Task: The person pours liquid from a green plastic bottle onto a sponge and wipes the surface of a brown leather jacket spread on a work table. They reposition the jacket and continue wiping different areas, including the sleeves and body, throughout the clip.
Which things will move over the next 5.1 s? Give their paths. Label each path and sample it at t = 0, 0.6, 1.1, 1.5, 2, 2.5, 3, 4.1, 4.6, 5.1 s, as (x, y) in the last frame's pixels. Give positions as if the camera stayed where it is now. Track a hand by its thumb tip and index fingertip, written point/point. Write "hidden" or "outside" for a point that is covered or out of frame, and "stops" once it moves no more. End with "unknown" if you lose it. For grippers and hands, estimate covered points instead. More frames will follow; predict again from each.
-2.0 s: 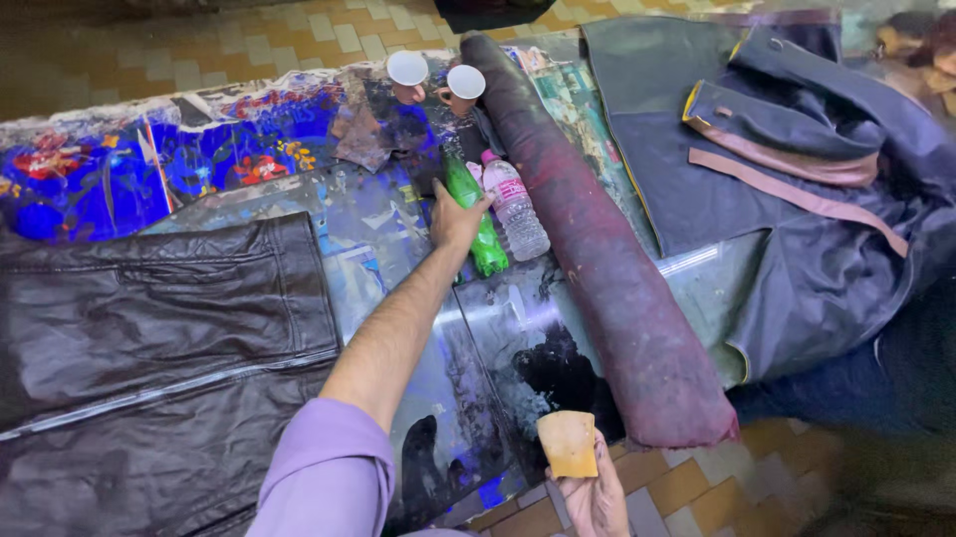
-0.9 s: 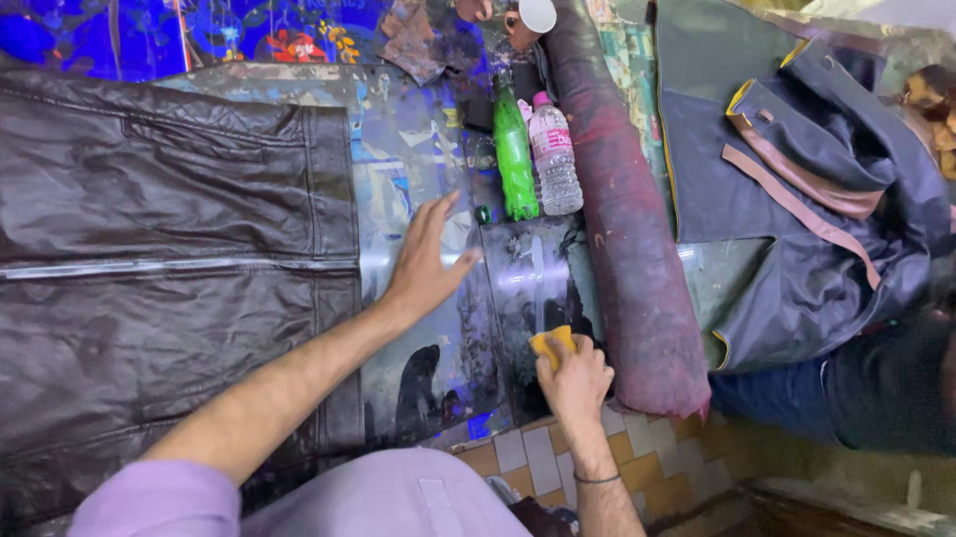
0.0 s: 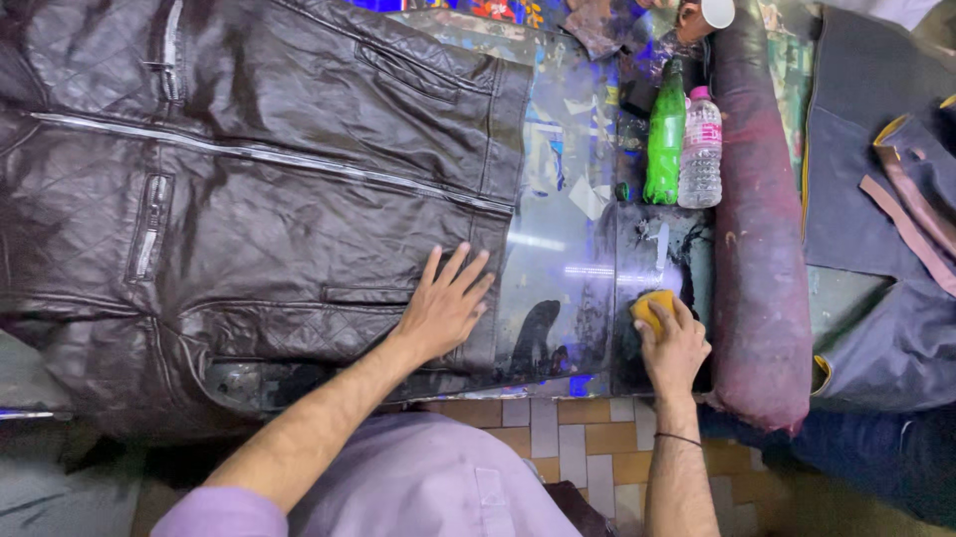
yellow sponge: (653, 310) (657, 315) (521, 218) (516, 175) (510, 198) (506, 293) (526, 313) (342, 364) (428, 327) (390, 338)
left hand: (482, 310)/(488, 276) (460, 230)/(468, 186) (490, 233)/(499, 167) (495, 216)/(502, 139) (485, 233)/(498, 157) (490, 249)/(509, 173) (510, 240)/(530, 169) (285, 329)/(292, 271) (284, 298)/(291, 248) (256, 307)/(264, 257)
right hand: (633, 318)/(650, 298) (647, 330)/(652, 312) (537, 240)/(514, 223) (537, 189)/(514, 178) (535, 210)/(510, 202) (545, 306)/(512, 293) (556, 321)/(532, 316) (353, 380)/(347, 365) (428, 338)/(449, 311) (396, 349)/(410, 322)

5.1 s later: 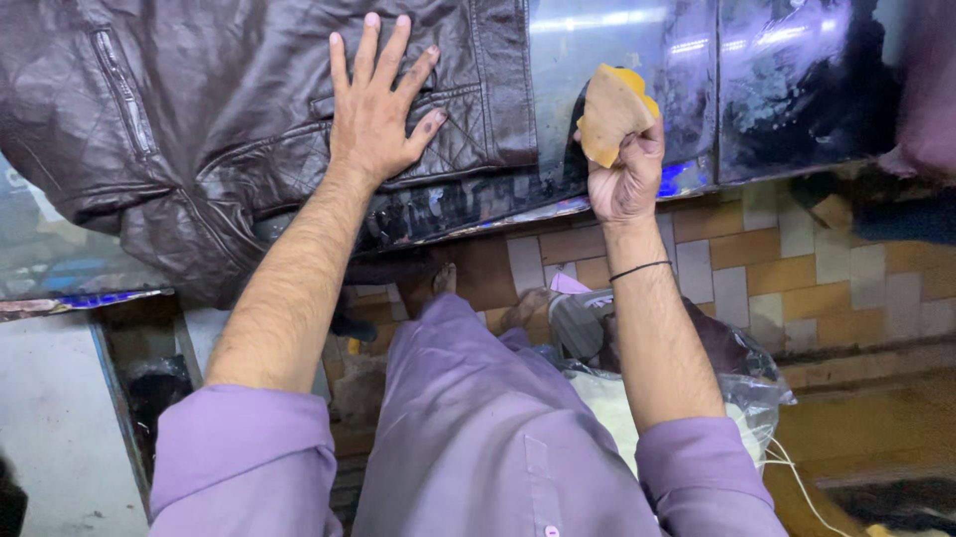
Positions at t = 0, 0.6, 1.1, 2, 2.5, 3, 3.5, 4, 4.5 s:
yellow sponge: (614, 113) (599, 110) (516, 88) (522, 43) outside outside (470, 34) (488, 39) (457, 56)
left hand: (442, 119)/(434, 50) (447, 115)/(439, 45) (469, 152)/(468, 67) (459, 149)/(460, 63) (455, 148)/(455, 65) outside (437, 18)/outside (434, 17)/outside (402, 61)/outside
right hand: (628, 124)/(637, 84) (623, 108)/(628, 60) (512, 117)/(497, 97) (505, 70)/(496, 54) outside outside (506, 47)/(471, 32) (512, 58)/(485, 41) (470, 76)/(456, 52)

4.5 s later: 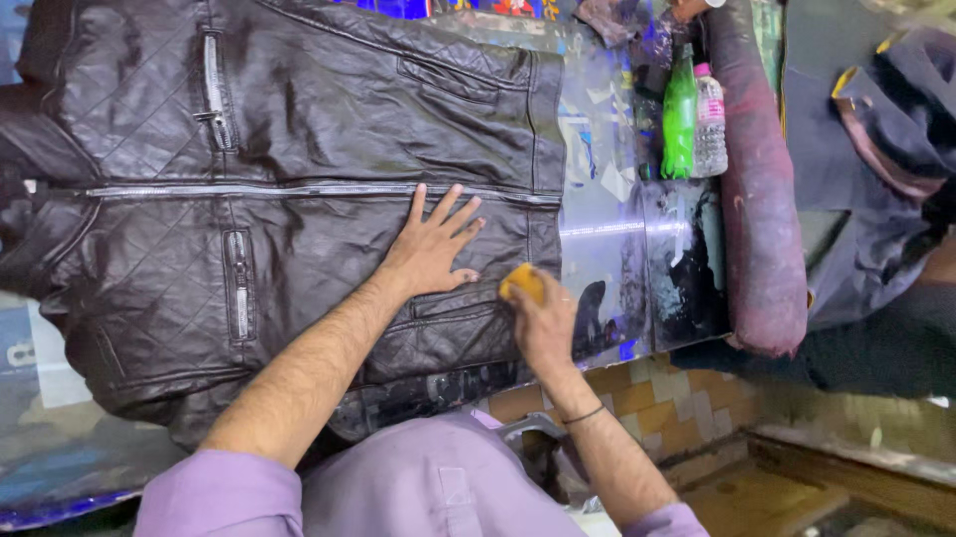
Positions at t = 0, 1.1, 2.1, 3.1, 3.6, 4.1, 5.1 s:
yellow sponge: (521, 285) (503, 234) (497, 212) (661, 285) (653, 274) (666, 292) (425, 271)
left hand: (473, 281)/(481, 222) (472, 285)/(473, 208) (432, 286)/(432, 209) (426, 284)/(426, 209) (425, 281)/(426, 209) (426, 254)/(437, 208) (376, 261)/(395, 176)
right hand: (529, 299)/(523, 284) (510, 251)/(501, 236) (492, 225)/(487, 212) (658, 290)/(665, 282) (670, 288)/(664, 274) (647, 285)/(669, 273) (420, 293)/(416, 275)

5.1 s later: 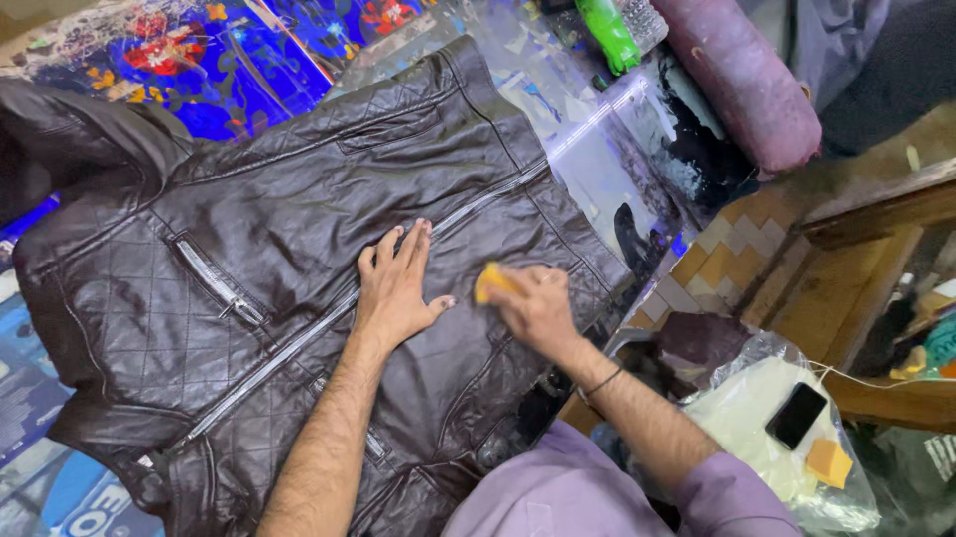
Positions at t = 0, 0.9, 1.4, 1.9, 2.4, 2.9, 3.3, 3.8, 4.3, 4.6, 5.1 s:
yellow sponge: (494, 283) (517, 273) (500, 255) (449, 240) (504, 307) (419, 315) (458, 271) (488, 278) (534, 278) (526, 293) (488, 352)
right hand: (502, 304)/(490, 292) (533, 293)/(512, 280) (506, 284)/(491, 268) (462, 262)/(448, 247) (522, 327)/(508, 311) (450, 330)/(427, 326) (474, 301)/(455, 286) (490, 304)/(478, 291) (535, 310)/(520, 296) (520, 326)/(507, 312) (509, 356)/(492, 342)

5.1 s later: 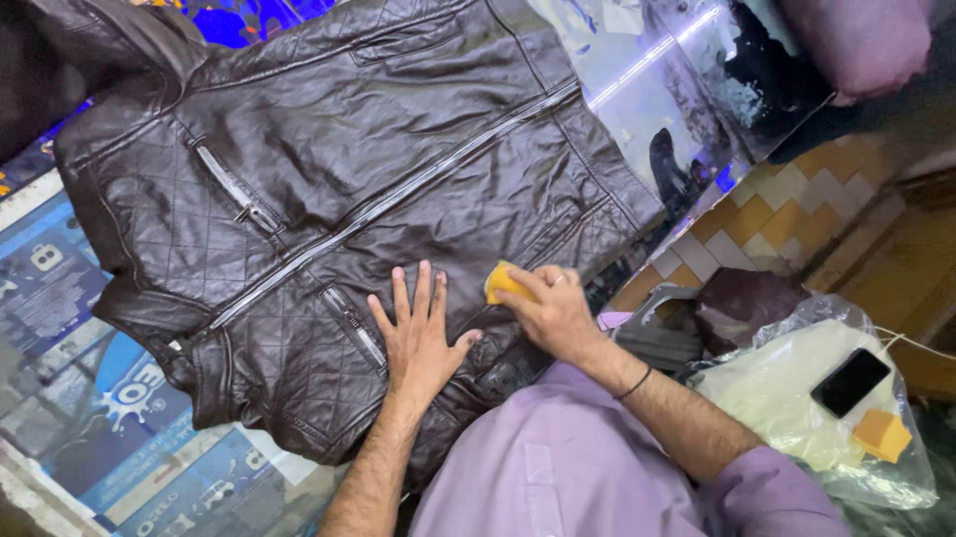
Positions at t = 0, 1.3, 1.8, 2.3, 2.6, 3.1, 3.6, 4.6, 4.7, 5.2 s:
yellow sponge: (506, 283) (757, 26) (750, 76) (753, 89) (623, 169) (452, 172) (399, 232) (354, 270) (372, 221) (426, 235)
left hand: (479, 336)/(440, 276) (551, 320)/(528, 277) (561, 254)/(552, 224) (499, 283)/(472, 252) (422, 279)/(412, 253) (359, 167)/(354, 131) (359, 186)/(352, 146) (353, 315)/(292, 262) (358, 313)/(294, 262) (422, 319)/(357, 282)
right hand: (528, 290)/(510, 273) (736, 41)/(746, 22) (744, 91)/(737, 80) (740, 99)/(749, 78) (635, 168)/(631, 142) (439, 200)/(431, 182) (424, 238)/(406, 226) (380, 260)/(356, 241) (382, 261)/(358, 247) (464, 240)/(436, 234)

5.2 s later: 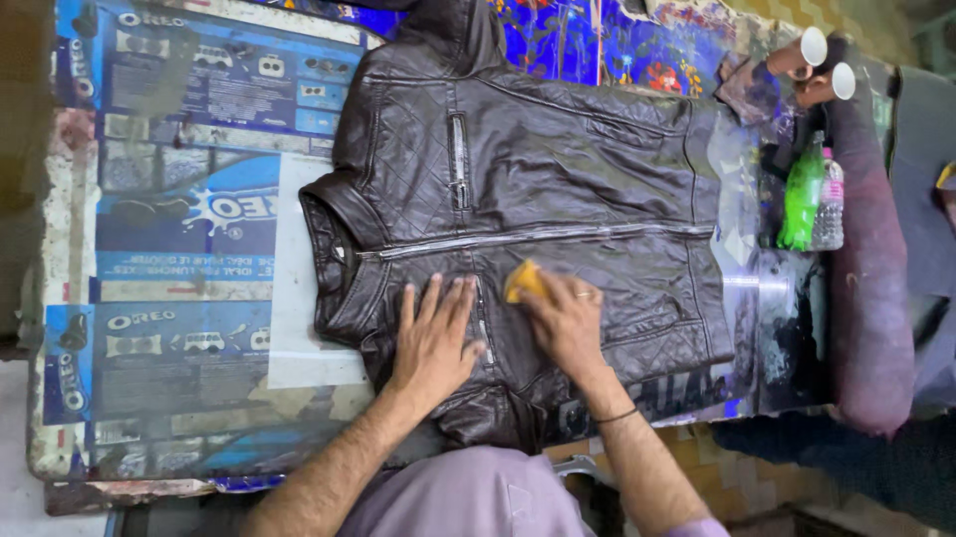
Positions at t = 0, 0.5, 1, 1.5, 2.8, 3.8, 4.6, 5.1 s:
yellow sponge: (524, 282) (492, 297) (498, 328) (506, 343) (494, 379) (542, 372) (596, 349) (580, 334)
left hand: (477, 339)/(463, 274) (468, 359)/(443, 281) (464, 355)/(441, 279) (472, 405)/(457, 315) (470, 424)/(457, 341) (466, 416)/(457, 344) (470, 419)/(473, 370) (474, 396)/(460, 317)
right hand: (546, 307)/(534, 287) (513, 321)/(496, 304) (533, 348)/(506, 331) (526, 370)/(509, 353) (504, 407)/(490, 387) (547, 398)/(541, 377) (585, 373)/(586, 352) (583, 362)/(573, 339)

